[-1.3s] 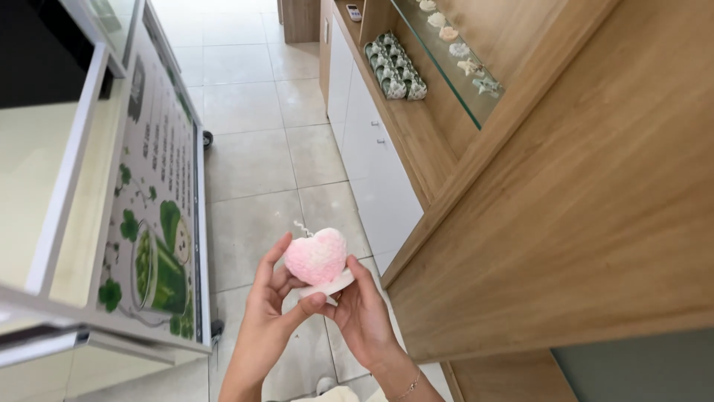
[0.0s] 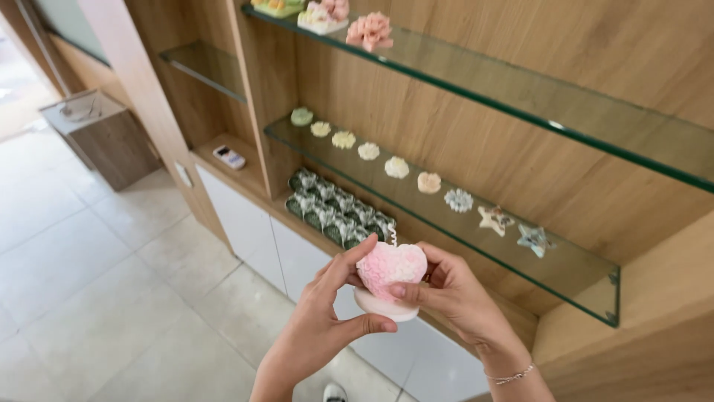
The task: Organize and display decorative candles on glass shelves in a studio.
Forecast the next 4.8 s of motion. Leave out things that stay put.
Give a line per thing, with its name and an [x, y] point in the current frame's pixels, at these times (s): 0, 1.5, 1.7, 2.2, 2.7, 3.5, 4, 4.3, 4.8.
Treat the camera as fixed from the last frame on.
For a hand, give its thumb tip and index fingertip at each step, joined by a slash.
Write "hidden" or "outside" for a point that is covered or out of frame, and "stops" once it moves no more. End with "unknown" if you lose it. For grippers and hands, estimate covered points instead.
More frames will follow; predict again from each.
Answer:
pink heart candle on white base: [390, 277] outside outside outside outside hidden hidden hidden hidden
left hand: [395, 328]/[371, 237] [328, 23]/outside [318, 15]/outside outside [274, 37]/outside [253, 327]/[271, 334] outside outside outside
right hand: [395, 288]/[389, 263] [353, 1]/outside outside outside [356, 1]/outside [230, 345]/[257, 359] outside outside outside

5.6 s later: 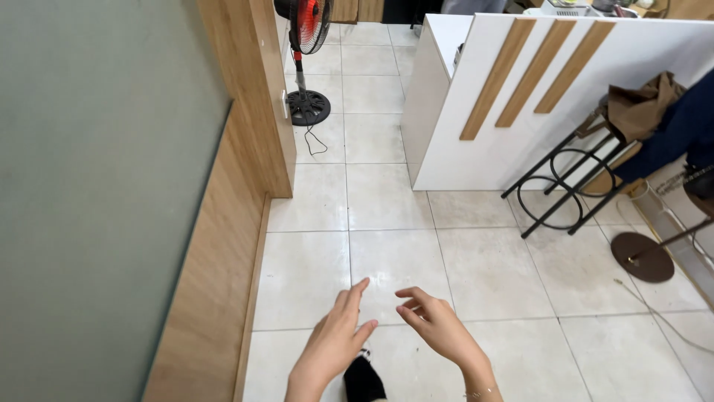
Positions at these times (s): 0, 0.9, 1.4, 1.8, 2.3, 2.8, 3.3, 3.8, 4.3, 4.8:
left hand: [376, 324]/[364, 284] [360, 83]/[357, 73] [358, 30]/[359, 26] [369, 1]/outside outside outside outside outside outside outside
right hand: [399, 309]/[398, 300] [388, 96]/[389, 98] [380, 41]/[381, 46] [388, 10]/[388, 14] outside outside outside outside outside outside

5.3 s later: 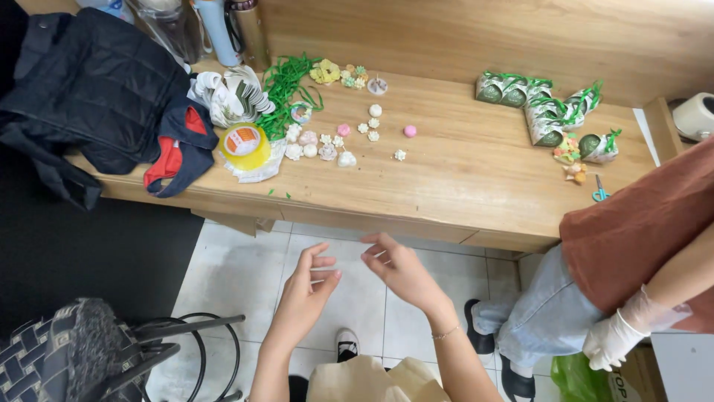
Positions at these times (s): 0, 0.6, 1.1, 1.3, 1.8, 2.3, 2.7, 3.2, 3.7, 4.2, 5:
succulent wreath candle: [354, 77] [354, 77] [354, 77] [354, 77] hidden hidden hidden [442, 100] [442, 97] [419, 125] [175, 275]
left hand: [338, 276]/[329, 249] [406, 152]/[372, 126] [435, 139]/[422, 109] [430, 142]/[427, 115] [431, 146]/[431, 131] [439, 133]/[440, 117] [433, 134]/[434, 120] [436, 106]/[431, 121] [444, 101]/[430, 100] [438, 137]/[404, 113] [210, 271]/[114, 342]
right hand: [363, 262]/[362, 246] [449, 150]/[447, 143] [463, 137]/[461, 135] [459, 143]/[457, 140] [458, 145]/[455, 145] [465, 157]/[462, 158] [459, 155]/[456, 157] [456, 135]/[447, 136] [468, 105]/[449, 101] [426, 111]/[396, 108] [173, 249]/[138, 269]

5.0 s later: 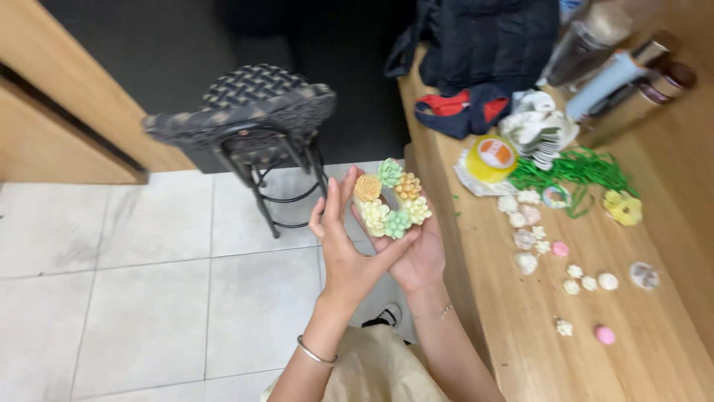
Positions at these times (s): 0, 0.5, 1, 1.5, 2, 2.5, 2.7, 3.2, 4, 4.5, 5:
succulent wreath candle: [392, 201] outside outside outside outside hidden hidden hidden hidden hidden hidden
left hand: [415, 238]/[332, 181] [89, 245]/outside outside outside outside unknown
right hand: [421, 191]/[394, 169] [79, 184]/[23, 175] outside outside outside unknown

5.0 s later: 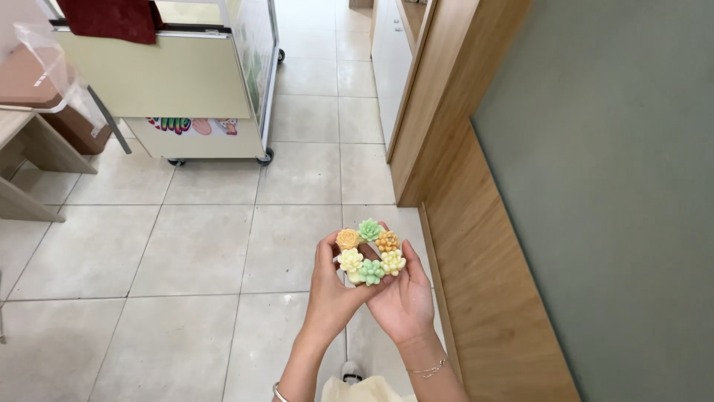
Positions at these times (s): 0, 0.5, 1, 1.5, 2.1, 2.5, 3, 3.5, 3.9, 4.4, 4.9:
succulent wreath candle: [369, 252] [379, 161] [365, 90] [357, 32] outside outside outside outside outside outside outside
left hand: [389, 277]/[345, 232] [396, 159]/[364, 134] [373, 74]/[348, 49] [366, 13]/[345, 0] outside outside outside outside outside outside outside
right hand: [404, 244]/[379, 223] [414, 135]/[389, 126] [391, 61]/[373, 56] [380, 2]/[365, 0] outside outside outside outside outside outside outside

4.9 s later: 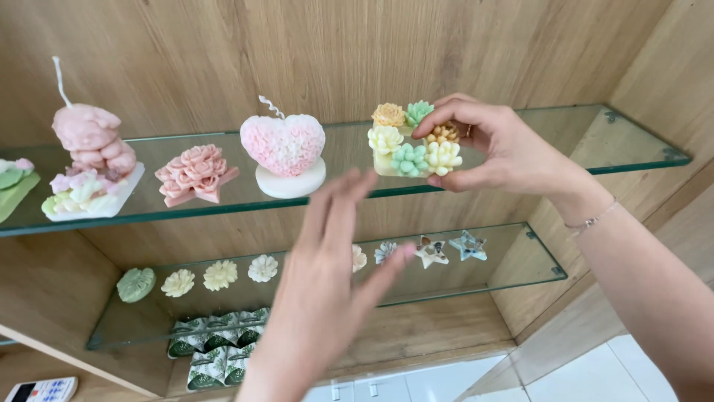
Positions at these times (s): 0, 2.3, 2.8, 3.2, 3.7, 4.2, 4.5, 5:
succulent wreath candle: [413, 141] [321, 117] [321, 117] [321, 117] hidden hidden hidden hidden
right hand: [439, 183]/[419, 135] [341, 158]/[319, 59] [327, 131]/[325, 32] [498, 226]/[531, 185] outside outside outside outside

